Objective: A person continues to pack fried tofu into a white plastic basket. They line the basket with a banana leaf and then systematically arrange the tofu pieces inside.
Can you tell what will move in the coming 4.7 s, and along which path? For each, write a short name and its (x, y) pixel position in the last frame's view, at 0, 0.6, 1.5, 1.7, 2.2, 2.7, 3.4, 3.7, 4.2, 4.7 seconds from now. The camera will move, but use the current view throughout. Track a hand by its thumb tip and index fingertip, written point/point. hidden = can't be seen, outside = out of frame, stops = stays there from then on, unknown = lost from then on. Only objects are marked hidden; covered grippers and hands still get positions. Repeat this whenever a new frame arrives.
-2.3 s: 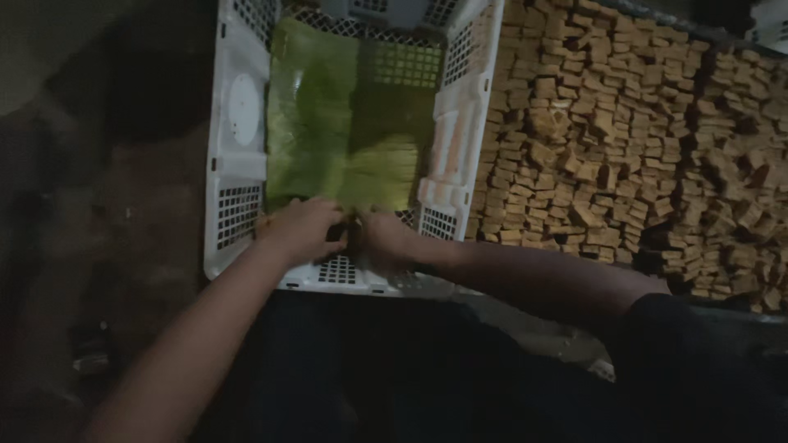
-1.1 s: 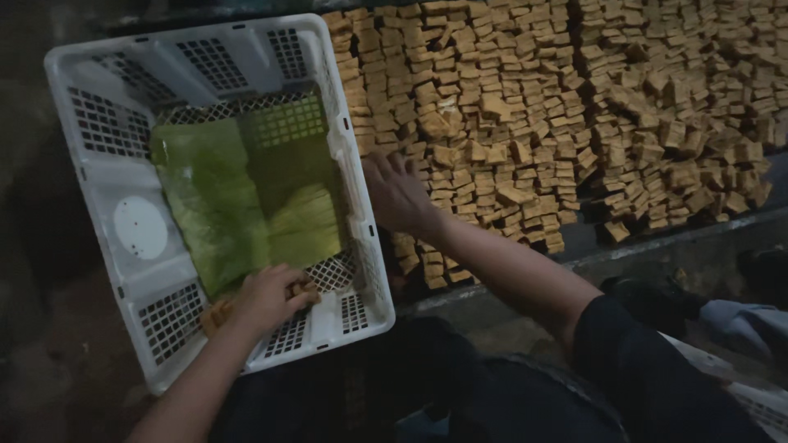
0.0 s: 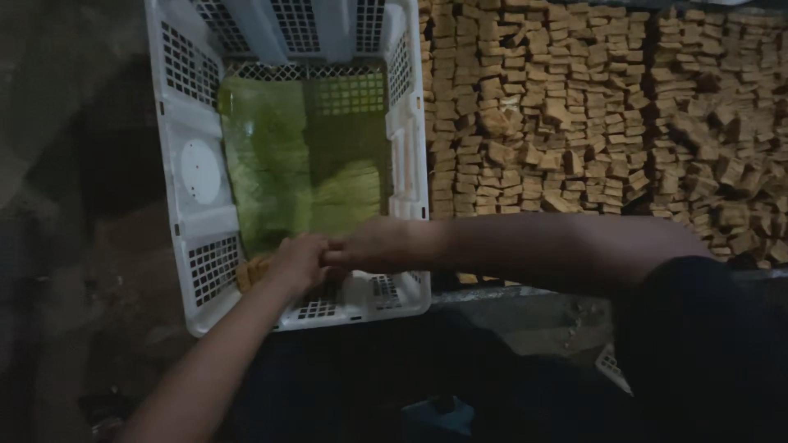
bunch of fried tofu pieces: (345, 262) (355, 267) (372, 262) stops
bunch of fried tofu pieces: hidden hidden (441, 236) (440, 235) (443, 240) (488, 205) (241, 257) (268, 255) (281, 253) (277, 248)
left hand: (341, 266)/(344, 252) (339, 265)/(339, 254) (380, 273)/(373, 262) (352, 262)/(351, 227) (277, 263)/(268, 226) (235, 244)/(227, 221) (151, 254)/(145, 235) (235, 251)/(247, 233) (281, 246)/(280, 229) (283, 249)/(284, 234)
right hand: (361, 261)/(327, 265) (362, 269)/(339, 266) (431, 271)/(434, 209) (432, 256)/(434, 211) (429, 248)/(435, 220) (479, 235)/(482, 168) (254, 254)/(224, 263) (300, 239)/(280, 233) (285, 254)/(282, 240) (440, 116)/(435, 108)

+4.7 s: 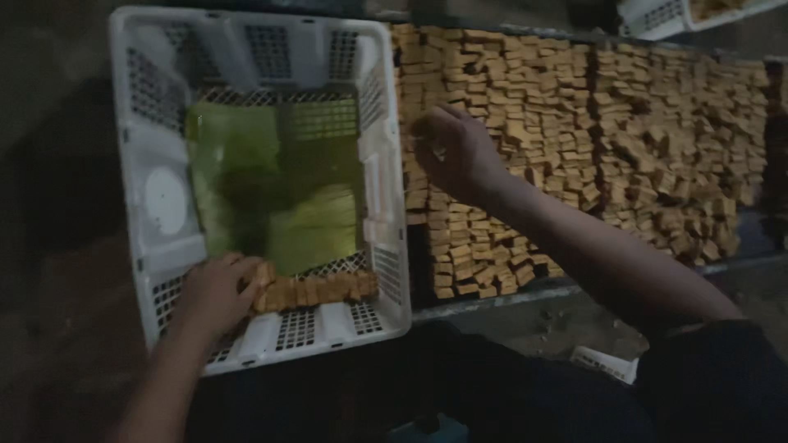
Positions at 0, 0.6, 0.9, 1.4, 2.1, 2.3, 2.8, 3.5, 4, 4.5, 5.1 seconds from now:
bunch of fried tofu pieces: (252, 276) (256, 271) (256, 273) (253, 277) (222, 278) (224, 275) (231, 276) stops
bunch of fried tofu pieces: hidden (419, 194) (429, 198) (349, 239) (304, 259) (310, 263) (305, 270) (292, 271) (294, 267) hidden hidden
bunch of fried tofu pieces: hidden hidden hidden hidden hidden hidden hidden (405, 140) (410, 147) (419, 133) (340, 258)
left hand: (260, 277)/(260, 260) (263, 276)/(264, 258) (262, 277)/(266, 257) (261, 275)/(269, 257) (285, 278)/(281, 238) (285, 269)/(282, 250) (312, 267)/(308, 259) (319, 270)/(315, 255) (323, 267)/(322, 254) (323, 265)/(316, 258) (315, 268)/(313, 259)
right hand: (417, 141)/(412, 134) (415, 217)/(413, 178) (414, 226)/(414, 180) (364, 265)/(328, 240) (309, 272)/(290, 252) (306, 266)/(319, 258) (321, 275)/(324, 265) (395, 142)/(392, 123) (382, 145)/(375, 133) (433, 193)/(417, 90) (363, 261)/(345, 267)

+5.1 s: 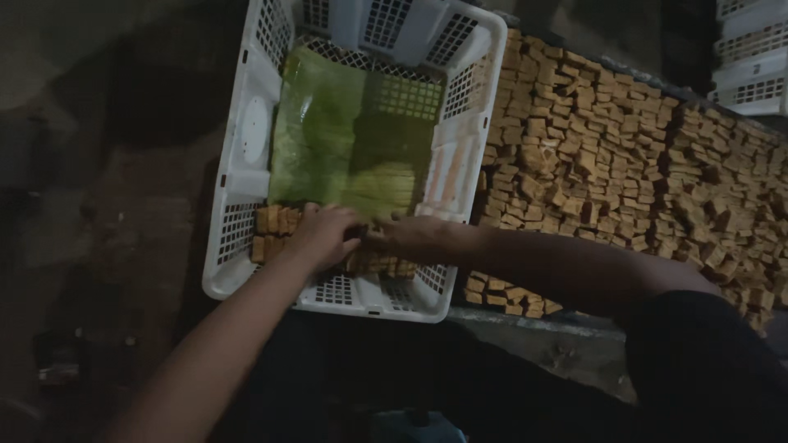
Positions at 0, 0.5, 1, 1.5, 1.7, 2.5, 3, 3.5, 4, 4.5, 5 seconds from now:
bunch of fried tofu pieces: hidden hidden hidden hidden (489, 85) (511, 76) (314, 183) (302, 207) (309, 204) (306, 196) (311, 192)
left hand: (359, 238)/(358, 229) (363, 247)/(362, 226) (356, 242)/(368, 227) (382, 252)/(386, 229) (391, 256)/(391, 223) (295, 202)/(288, 178) (231, 176)/(221, 160) (277, 170)/(270, 145) (318, 201)/(315, 190) (325, 202)/(317, 190) (327, 204)/(320, 188)
right hand: (405, 246)/(387, 246) (395, 233)/(384, 229) (381, 239)/(385, 235) (490, 107)/(499, 74) (448, 113)/(467, 52) (485, 93)/(507, 45) (339, 195)/(309, 176) (314, 213)/(279, 197) (312, 217)/(314, 198) (528, 54)/(531, 51) (465, 58)/(478, 20)

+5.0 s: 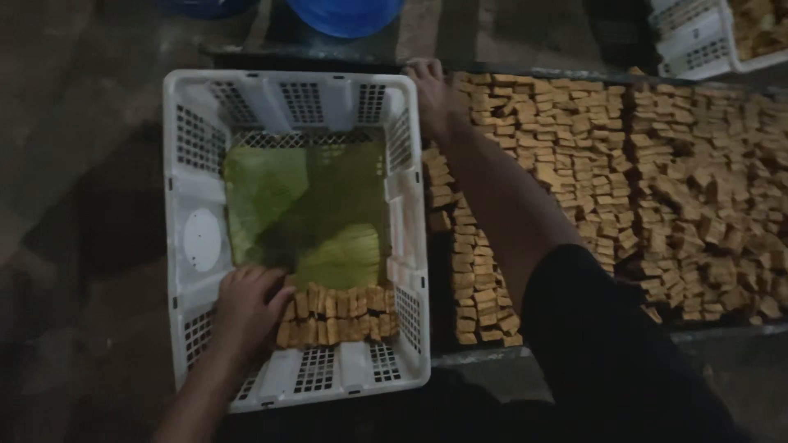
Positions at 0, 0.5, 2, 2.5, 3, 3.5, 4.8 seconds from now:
bunch of fried tofu pieces: (273, 283) (268, 286) hidden hidden hidden (246, 289) (246, 289)
bunch of fried tofu pieces: (422, 98) (433, 103) (306, 285) (308, 283) (307, 281) (310, 285) (312, 285)
left hand: (291, 290)/(283, 274) (291, 287)/(285, 273) (290, 282)/(284, 268) (298, 293)/(293, 272) (297, 282)/(291, 271) (307, 288)/(309, 262) (321, 296)/(317, 273)
right hand: (397, 110)/(398, 74) (417, 116)/(412, 83) (329, 278)/(293, 282) (324, 279)/(292, 260) (303, 285)/(307, 271) (322, 295)/(311, 273) (426, 229)/(434, 207)

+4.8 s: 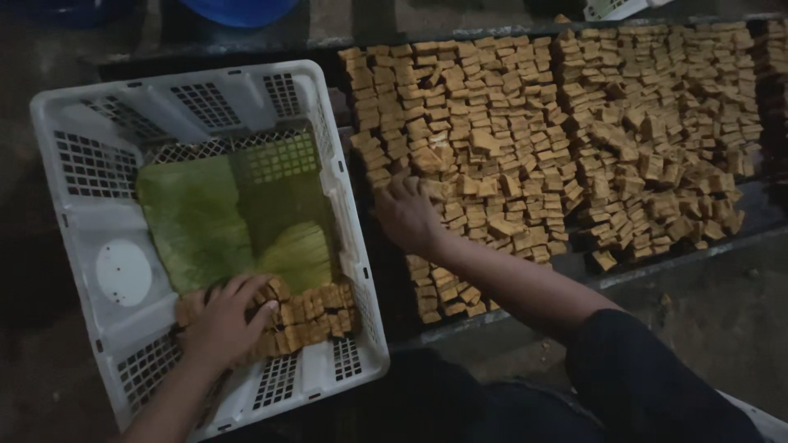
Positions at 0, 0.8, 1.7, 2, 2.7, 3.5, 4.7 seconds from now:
bunch of fried tofu pieces: (383, 185) (374, 167) (374, 167) (373, 170) (368, 186) (303, 269) (308, 272)
left hand: (274, 301)/(269, 278) (275, 304)/(269, 280) (271, 303)/(271, 278) (271, 305)/(272, 277) (273, 303)/(271, 277) (279, 313)/(272, 285) (292, 291)/(283, 268)
right hand: (374, 214)/(379, 190) (371, 181)/(350, 141) (371, 204)/(359, 137) (368, 196)/(358, 140) (349, 217)/(329, 170) (327, 279)/(305, 269) (331, 284)/(301, 262)

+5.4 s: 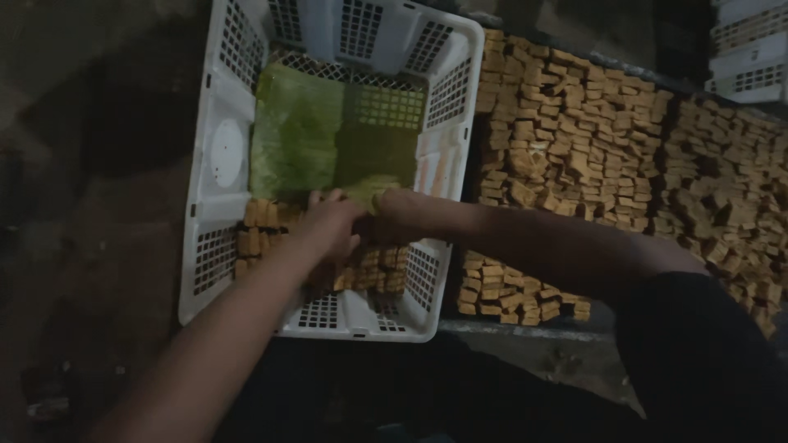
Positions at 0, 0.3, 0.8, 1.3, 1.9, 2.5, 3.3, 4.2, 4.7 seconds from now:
bunch of fried tofu pieces: (373, 226) (388, 233) (382, 228) (376, 232) stops
bunch of fried tofu pieces: hidden hidden (487, 84) (478, 95) (333, 154) (275, 194) (296, 184) (279, 182) (280, 191)
single fried tofu piece: hidden hidden (494, 39) (494, 39) (494, 39) (494, 39) (494, 39) (492, 42) (358, 132)
left hand: (358, 235)/(354, 223) (348, 261)/(377, 223) (409, 255)/(406, 216) (290, 247)/(279, 216) (229, 244)/(188, 205) (219, 243)/(178, 205) (298, 192)/(282, 185) (305, 184)/(288, 182) (298, 187)/(292, 172)
right hand: (380, 240)/(379, 222) (413, 219)/(421, 199) (470, 112)/(477, 61) (451, 121)/(476, 73) (331, 97)/(341, 100) (288, 201)/(246, 186) (307, 199)/(312, 197) (485, 60)/(490, 46) (397, 146)/(372, 155)

